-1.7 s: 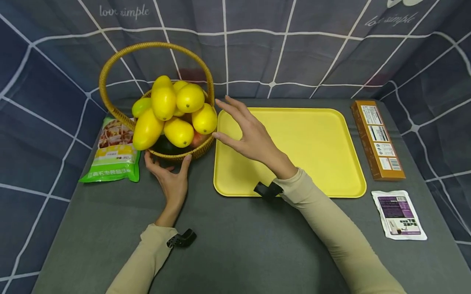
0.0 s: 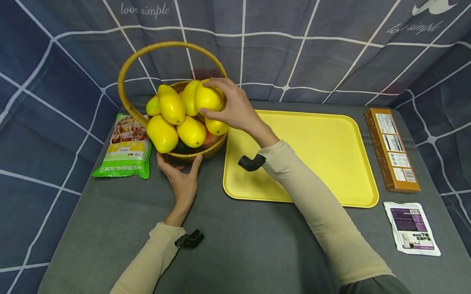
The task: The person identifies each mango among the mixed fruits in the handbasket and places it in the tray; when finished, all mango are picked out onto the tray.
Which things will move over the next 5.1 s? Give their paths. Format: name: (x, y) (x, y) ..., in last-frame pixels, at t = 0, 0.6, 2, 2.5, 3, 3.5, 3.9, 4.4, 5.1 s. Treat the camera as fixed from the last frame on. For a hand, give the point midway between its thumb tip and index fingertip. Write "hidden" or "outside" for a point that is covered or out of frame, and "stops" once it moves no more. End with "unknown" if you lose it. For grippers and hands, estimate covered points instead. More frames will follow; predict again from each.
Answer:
yellow mango: (208, 97) (219, 103) (256, 121) (251, 123) (249, 125) (250, 126) (251, 128) (255, 132) (255, 132)
right hand: (198, 97) (210, 106) (246, 124) (241, 126) (239, 128) (240, 129) (240, 130) (229, 122) (207, 118)

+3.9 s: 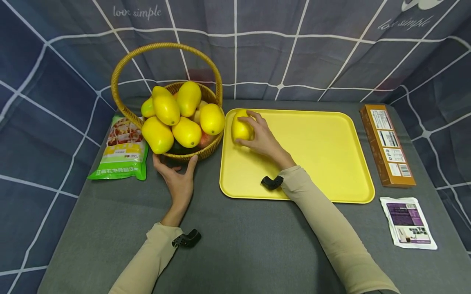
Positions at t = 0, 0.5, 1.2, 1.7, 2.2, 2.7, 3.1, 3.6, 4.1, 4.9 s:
yellow mango: (212, 119) (212, 119) (210, 120) (210, 121) (212, 119) (231, 119) (247, 118) (264, 117) (269, 123) (270, 126)
right hand: (235, 129) (223, 122) (202, 118) (201, 121) (206, 122) (226, 122) (241, 122) (258, 120) (263, 124) (263, 127)

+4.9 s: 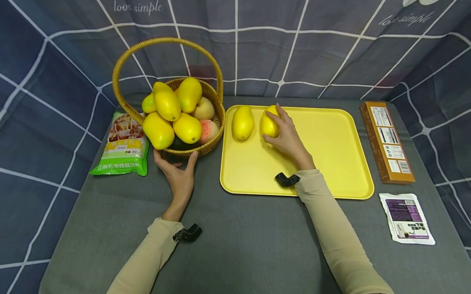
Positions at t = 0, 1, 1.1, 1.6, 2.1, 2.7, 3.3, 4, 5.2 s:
yellow mango: (187, 128) (187, 128) (187, 128) (187, 128) (186, 127) (191, 129) (204, 132) (228, 143) (241, 159)
right hand: (264, 124) (243, 121) (232, 122) (185, 124) (179, 127) (184, 131) (199, 135) (225, 150) (235, 167)

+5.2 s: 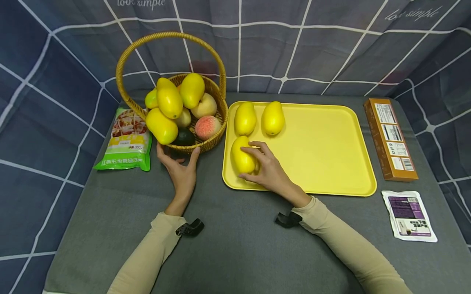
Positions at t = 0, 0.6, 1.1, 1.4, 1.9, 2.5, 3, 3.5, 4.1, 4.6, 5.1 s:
yellow mango: (169, 98) (169, 98) (169, 98) (169, 98) (169, 98) (169, 98) (169, 98) (169, 98) (168, 98) (178, 101) (194, 109)
right hand: (238, 164) (237, 166) (239, 166) (239, 159) (219, 135) (200, 117) (178, 107) (159, 102) (159, 106) (169, 110) (186, 118)

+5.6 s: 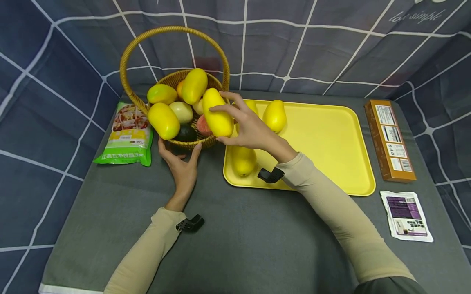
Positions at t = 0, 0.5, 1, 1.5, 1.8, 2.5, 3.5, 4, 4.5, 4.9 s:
yellow mango: (217, 113) (244, 123) (271, 138) (275, 150) stops
right hand: (212, 123) (239, 135) (267, 148) (269, 158) (267, 159) (274, 160) (279, 156) (262, 142) (237, 128) (211, 126)

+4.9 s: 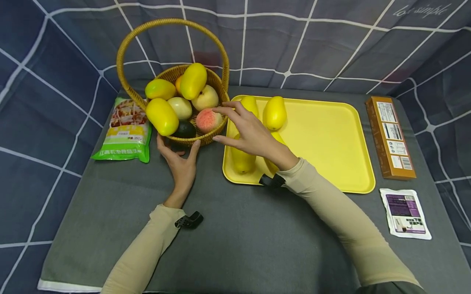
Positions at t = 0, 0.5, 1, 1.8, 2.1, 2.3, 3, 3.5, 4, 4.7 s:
yellow mango: (162, 117) (162, 117) (162, 116) (162, 115) (173, 107) (184, 105) (214, 112) (227, 118) (243, 119) (282, 108)
right hand: (210, 123) (181, 120) (153, 111) (152, 118) (165, 113) (177, 111) (211, 121) (224, 128) (240, 129) (279, 115)

